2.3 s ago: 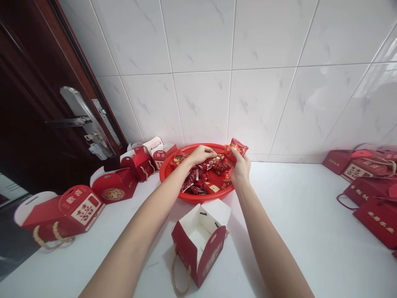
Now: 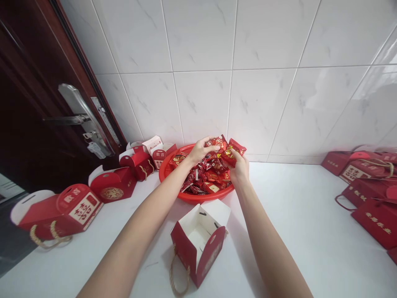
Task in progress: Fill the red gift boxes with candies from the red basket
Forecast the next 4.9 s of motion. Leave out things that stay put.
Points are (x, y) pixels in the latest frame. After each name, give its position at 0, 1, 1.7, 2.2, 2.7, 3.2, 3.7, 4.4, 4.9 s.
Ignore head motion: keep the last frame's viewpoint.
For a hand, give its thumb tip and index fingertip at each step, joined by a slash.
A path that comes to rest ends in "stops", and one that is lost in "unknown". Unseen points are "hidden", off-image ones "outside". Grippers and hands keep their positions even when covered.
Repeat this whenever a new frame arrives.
red gift box with round gold emblem: (200, 243) (200, 243) (200, 243) (192, 240) (198, 244) (212, 253) (210, 253) (213, 254) (213, 259)
red candy packets with yellow print: (234, 151) (228, 166) (215, 207) (210, 216) (200, 224) (212, 262) (205, 260) (202, 279) (202, 279)
red and gold patterned candy packets: (216, 145) (203, 168) (193, 221) (192, 237) (190, 253) hidden hidden hidden hidden
left hand: (222, 149)/(222, 139) (215, 174)/(216, 162) (198, 233)/(191, 237) (181, 240)/(194, 218) (173, 246)/(196, 213) (178, 260)/(207, 223) (178, 258)/(211, 215) (190, 256)/(212, 210) (206, 250)/(210, 220)
right hand: (229, 148)/(231, 148) (218, 165)/(218, 157) (212, 207)/(218, 199) (207, 216)/(221, 211) (209, 225)/(208, 221) (216, 250)/(206, 237) (220, 246)/(209, 254) (236, 258)/(228, 245) (223, 277)/(215, 280)

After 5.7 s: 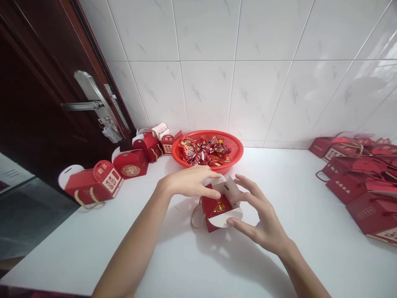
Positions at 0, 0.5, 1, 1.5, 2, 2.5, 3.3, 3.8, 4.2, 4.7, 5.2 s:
left hand: (222, 197)/(223, 181) (216, 199)/(224, 174) (208, 195)/(216, 174) (206, 193)/(216, 175) (210, 194)/(219, 179) (209, 187)/(210, 177) (194, 182)/(192, 181) (159, 176)/(155, 185) (209, 189)/(207, 180) (219, 200)/(220, 191) (222, 200)/(224, 192)
right hand: (228, 220)/(231, 207) (229, 217)/(227, 204) (227, 223)/(221, 211) (224, 226)/(218, 216) (226, 219)/(221, 209) (226, 217)/(221, 204) (237, 213)/(230, 214) (238, 216)/(229, 217) (237, 209)/(231, 200) (231, 201)/(232, 193) (237, 195)/(229, 191)

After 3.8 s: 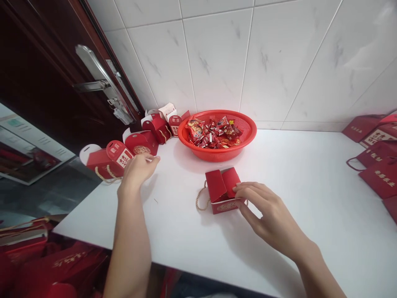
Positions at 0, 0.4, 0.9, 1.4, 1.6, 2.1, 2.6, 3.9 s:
red gift box with round gold emblem: (225, 190) (225, 191) (224, 191) (228, 190) (229, 190) (233, 193) (234, 190) (236, 202)
left hand: (164, 156)/(161, 165) (213, 172)/(212, 163) (223, 183)/(225, 175) (226, 184)/(229, 176) (227, 184)/(229, 175) (233, 184)/(234, 176) (217, 187)/(221, 172) (229, 187)/(229, 162)
right hand: (242, 201)/(232, 201) (241, 195)/(235, 185) (237, 186)/(238, 177) (244, 180)/(235, 175) (242, 185)/(237, 183) (256, 175)/(253, 166) (242, 183)/(242, 178) (239, 168)/(242, 158)

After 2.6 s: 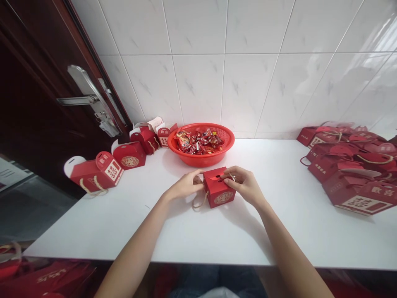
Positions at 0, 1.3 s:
left hand: (205, 186)/(208, 175) (215, 181)/(213, 162)
right hand: (224, 179)/(224, 176) (220, 163)/(222, 157)

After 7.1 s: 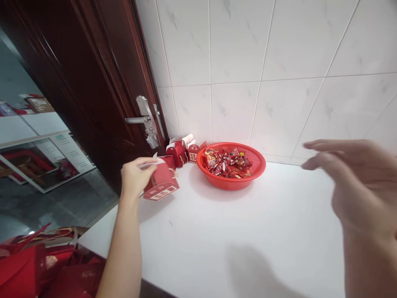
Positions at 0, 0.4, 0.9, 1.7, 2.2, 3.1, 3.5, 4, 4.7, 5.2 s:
red gift box with double-happiness label: (159, 179) (223, 203) (234, 202) (234, 208) (236, 212) stops
left hand: (155, 167)/(157, 162) (214, 185)/(232, 177) (218, 196)/(241, 181) (220, 192)/(227, 185) (219, 174)/(223, 172) (222, 169)/(230, 168) (223, 173)/(225, 173) (234, 161)/(230, 163) (235, 153)/(228, 158) (235, 159)/(228, 163)

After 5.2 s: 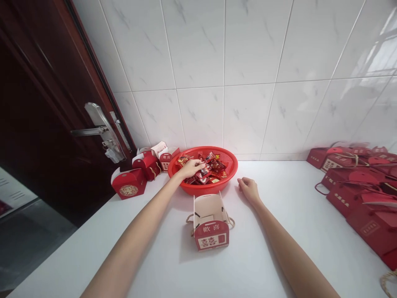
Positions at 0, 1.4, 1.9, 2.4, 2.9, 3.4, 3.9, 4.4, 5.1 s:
dark red and silver wrapped candies: (202, 172) (203, 173) (201, 169) (200, 163) (200, 162) stops
left hand: (209, 163)/(203, 168) (209, 173)/(207, 175) (206, 168)/(206, 167) (203, 157)/(202, 153) (203, 158)/(203, 157) (207, 161)/(207, 161) (209, 164)/(204, 162) (209, 162)/(208, 159) (209, 159)/(209, 159)
right hand: (238, 177)/(243, 188) (210, 162)/(212, 161) (207, 158)/(211, 162) (210, 159)/(213, 164) (209, 163)/(212, 165) (208, 161)/(212, 166) (209, 163)/(207, 166) (208, 166)/(205, 167) (210, 165)/(209, 164)

